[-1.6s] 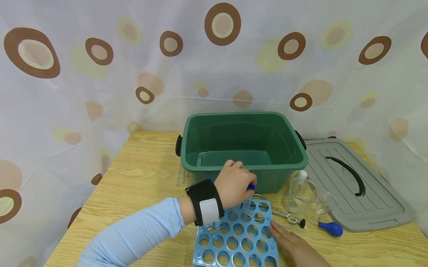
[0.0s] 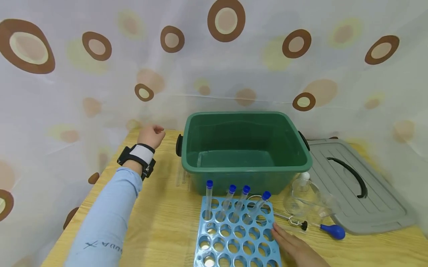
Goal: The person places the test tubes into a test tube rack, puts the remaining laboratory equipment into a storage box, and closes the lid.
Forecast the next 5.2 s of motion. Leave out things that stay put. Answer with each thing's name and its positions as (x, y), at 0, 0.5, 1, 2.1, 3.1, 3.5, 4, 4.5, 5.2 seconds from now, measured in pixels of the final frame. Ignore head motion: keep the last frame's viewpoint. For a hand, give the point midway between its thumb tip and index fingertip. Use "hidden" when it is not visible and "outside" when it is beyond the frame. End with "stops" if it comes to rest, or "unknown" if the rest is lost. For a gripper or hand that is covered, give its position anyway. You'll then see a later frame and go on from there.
clear test tube with blue cap: hidden hidden hidden (157, 150) (214, 142) (265, 160) (290, 189) (282, 200) (275, 208)
left hand: (171, 129) (180, 144) unknown

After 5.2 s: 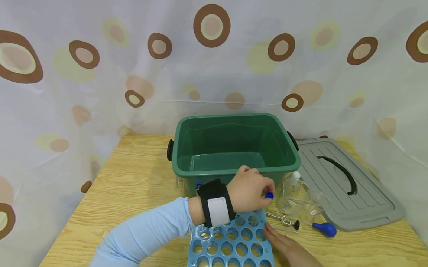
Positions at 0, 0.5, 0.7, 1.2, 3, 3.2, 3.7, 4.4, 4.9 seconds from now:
clear test tube with blue cap: hidden hidden hidden hidden hidden hidden hidden (153, 166) (139, 153)
left hand: (274, 196) (271, 199) (271, 198) (270, 195) (178, 151) (185, 154) (183, 155) (161, 155) (144, 140)

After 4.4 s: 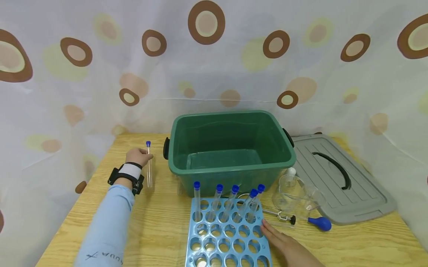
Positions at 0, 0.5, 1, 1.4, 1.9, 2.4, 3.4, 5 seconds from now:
clear test tube with blue cap: (149, 165) (135, 152) (161, 171) (189, 193) (196, 209) (198, 216) (201, 217) (203, 216)
left hand: (157, 153) (140, 139) (165, 159) (192, 184) (199, 197) (202, 205) (207, 208) unknown

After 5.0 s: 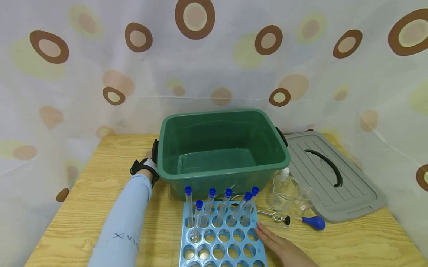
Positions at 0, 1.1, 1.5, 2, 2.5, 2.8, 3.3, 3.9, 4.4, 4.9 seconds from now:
clear test tube with blue cap: hidden (124, 144) (126, 133) (162, 152) (204, 202) (210, 211) (209, 222) (211, 228) stops

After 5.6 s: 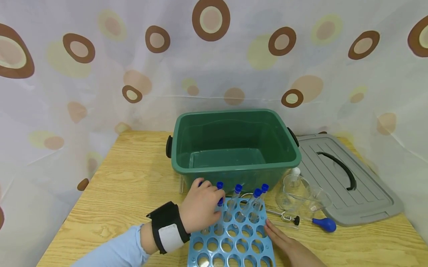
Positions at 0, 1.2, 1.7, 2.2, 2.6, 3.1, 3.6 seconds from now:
clear test tube with blue cap: hidden (181, 185) (173, 175) (165, 166) (146, 153) (148, 144) hidden

